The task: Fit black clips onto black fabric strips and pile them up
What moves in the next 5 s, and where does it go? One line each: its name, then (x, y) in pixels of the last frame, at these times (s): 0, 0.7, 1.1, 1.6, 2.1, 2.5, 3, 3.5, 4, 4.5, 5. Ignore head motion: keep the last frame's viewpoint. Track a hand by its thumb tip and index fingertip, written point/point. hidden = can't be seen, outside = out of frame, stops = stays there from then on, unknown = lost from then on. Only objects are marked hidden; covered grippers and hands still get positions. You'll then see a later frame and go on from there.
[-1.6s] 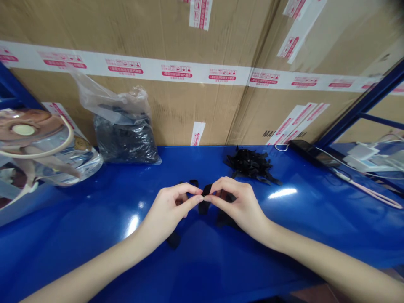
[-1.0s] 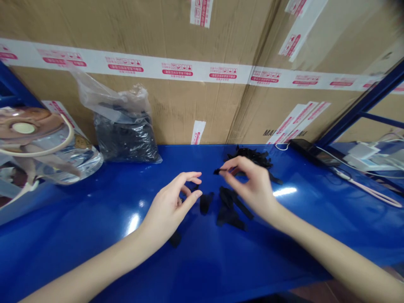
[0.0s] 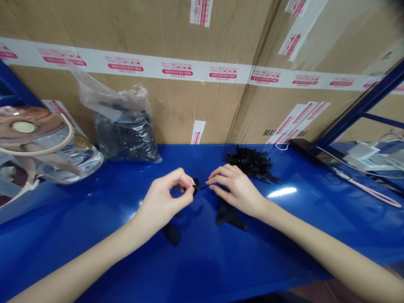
black fabric strip: (194, 188) (197, 183) (197, 183) (198, 185) (205, 194) (233, 157) (224, 168) (222, 171) (207, 188) (205, 183) (210, 180)
left hand: (193, 189)/(190, 194) (196, 191)/(204, 178) (195, 193)/(204, 173) (196, 196)/(206, 177) (200, 201)/(218, 185) (208, 202)/(215, 195) (202, 198)/(205, 200) (204, 200)/(204, 202) (197, 190)/(198, 185) (204, 193)/(202, 186) (205, 189)/(202, 182)
right hand: (211, 187)/(207, 187) (202, 204)/(203, 207) (209, 191)/(202, 191) (206, 194)/(205, 189) (204, 195)/(203, 191) (230, 161)/(235, 165) (220, 175)/(227, 177) (218, 179)/(226, 182) (205, 200)/(212, 199) (206, 195)/(207, 193) (212, 187)/(213, 192)

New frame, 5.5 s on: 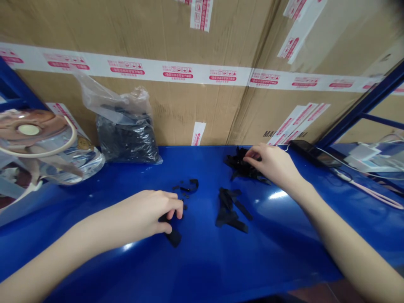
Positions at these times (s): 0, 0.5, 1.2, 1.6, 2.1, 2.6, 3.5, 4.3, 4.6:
black fabric strip: (172, 233) (188, 218) (175, 181) (179, 183) (180, 180) (186, 184) (201, 174) (190, 191) (194, 188)
black fabric strip: (237, 225) (214, 224) (210, 224) stops
left hand: (167, 221)/(173, 224) (194, 219)/(193, 227) (181, 179)/(175, 181) (181, 188)/(186, 180) (185, 193)/(192, 185) (189, 197)/(196, 176) (187, 203)/(195, 196) (182, 199)/(182, 207) (188, 197)/(189, 206)
right hand: (247, 160)/(247, 160) (210, 214)/(207, 213) (197, 220)/(191, 217) (186, 206)/(184, 201) (191, 196)/(188, 198) (191, 195)/(194, 196) (201, 183)/(206, 185) (193, 212)/(199, 210) (191, 205)/(200, 205)

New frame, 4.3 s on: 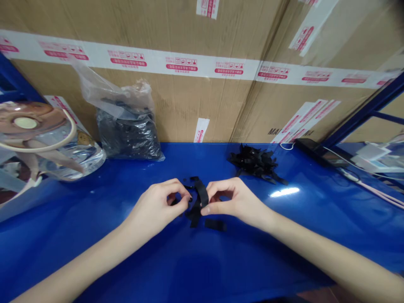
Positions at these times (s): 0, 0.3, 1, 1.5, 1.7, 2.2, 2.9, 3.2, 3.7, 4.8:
black fabric strip: (201, 193) (203, 189) (200, 191) (202, 189) (211, 174) (253, 153) hidden hidden hidden hidden
black fabric strip: (215, 225) (215, 225) (215, 225) (215, 225) (215, 225) (219, 230) hidden hidden hidden (199, 191)
left hand: (187, 198)/(188, 207) (194, 196)/(195, 206) (197, 201)/(197, 205) (195, 197)/(197, 206) (197, 198)/(202, 189) (211, 224)/(214, 228) (211, 270)/(246, 274) (209, 273)/(244, 264) (204, 271)/(243, 262) (199, 207)/(204, 177)
right hand: (201, 214)/(207, 211) (197, 205)/(207, 205) (199, 201)/(202, 200) (204, 201)/(206, 207) (213, 182)/(216, 185) (260, 152)/(258, 150) (207, 191)/(202, 191) (206, 199)/(205, 197) (211, 189)/(204, 194) (206, 190)/(207, 187)

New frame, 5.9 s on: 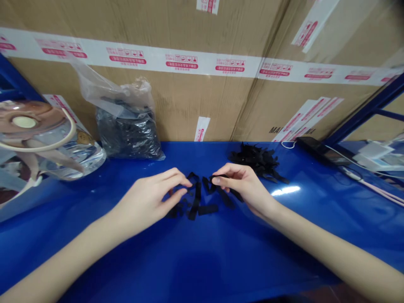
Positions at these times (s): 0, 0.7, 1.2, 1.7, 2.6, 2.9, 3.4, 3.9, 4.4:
black fabric strip: (218, 178) (213, 186) (204, 203) (202, 199) (251, 150) hidden hidden hidden hidden
black fabric strip: (208, 210) (208, 210) (208, 210) (208, 210) (208, 210) (213, 218) (210, 218) (211, 220) (203, 212)
left hand: (184, 191)/(190, 190) (178, 204)/(179, 211) (197, 196)/(197, 206) (199, 198)/(199, 204) (204, 216)/(208, 205) (205, 215)/(205, 220) (205, 220)/(213, 210) (207, 220)/(215, 217) (200, 206)/(205, 212)
right hand: (212, 183)/(215, 180) (210, 190)/(211, 187) (203, 205)/(204, 204) (208, 200)/(200, 200) (257, 145)/(251, 144) (244, 152)/(240, 148) (215, 178)/(214, 179) (213, 192)/(209, 189) (212, 185)/(212, 188)

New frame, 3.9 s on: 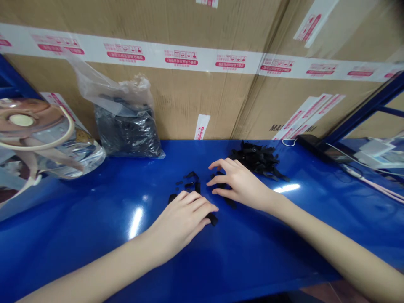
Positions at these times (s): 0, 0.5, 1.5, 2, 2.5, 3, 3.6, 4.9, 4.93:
black fabric strip: (212, 218) (203, 210) (193, 203) (199, 206) (194, 198) (193, 205) (195, 212) (180, 239) (177, 241)
left hand: (208, 218)/(216, 215) (201, 204)/(206, 210) (192, 193)/(199, 194) (192, 194)/(201, 194) (190, 194)/(200, 192) (192, 200)/(203, 202) (169, 181)/(181, 188) (182, 194)/(182, 198) (183, 193)/(184, 198)
right hand: (214, 190)/(210, 187) (213, 183)/(213, 186) (204, 200)/(206, 197) (198, 202)/(203, 198) (200, 201)/(200, 197) (209, 193)/(205, 193) (222, 213)/(215, 210) (208, 238)/(201, 233) (207, 235)/(200, 232)

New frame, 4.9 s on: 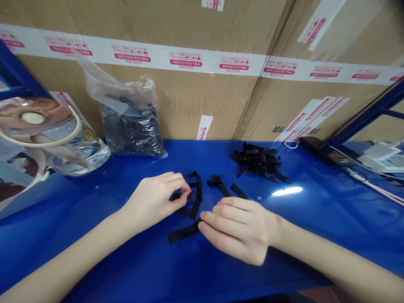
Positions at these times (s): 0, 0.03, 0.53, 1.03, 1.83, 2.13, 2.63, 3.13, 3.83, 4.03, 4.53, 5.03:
black fabric strip: (186, 232) (183, 234) (202, 199) (204, 195) (253, 151) hidden hidden hidden hidden hidden hidden hidden
black fabric strip: (177, 204) (177, 204) (177, 204) (177, 204) (177, 204) (180, 205) (191, 186) (192, 181) (201, 185) stops
left hand: (185, 192)/(186, 196) (187, 191)/(187, 196) (199, 203)/(199, 206) (197, 194)/(201, 196) (170, 196)/(176, 194) (171, 197)/(181, 202) (183, 198)/(179, 201) (191, 193)/(181, 198) (199, 196)/(208, 180) (201, 198)/(210, 181) (200, 199)/(210, 185) (197, 196)/(214, 185)
right hand: (211, 234)/(204, 230) (210, 232)/(203, 229) (208, 205)/(207, 208) (209, 197)/(210, 202) (261, 146)/(259, 148) (226, 170)/(224, 168) (197, 215)/(192, 209) (206, 197)/(205, 198) (208, 192)/(209, 190) (207, 194)/(208, 193) (205, 195)/(205, 195) (206, 190)/(205, 186)

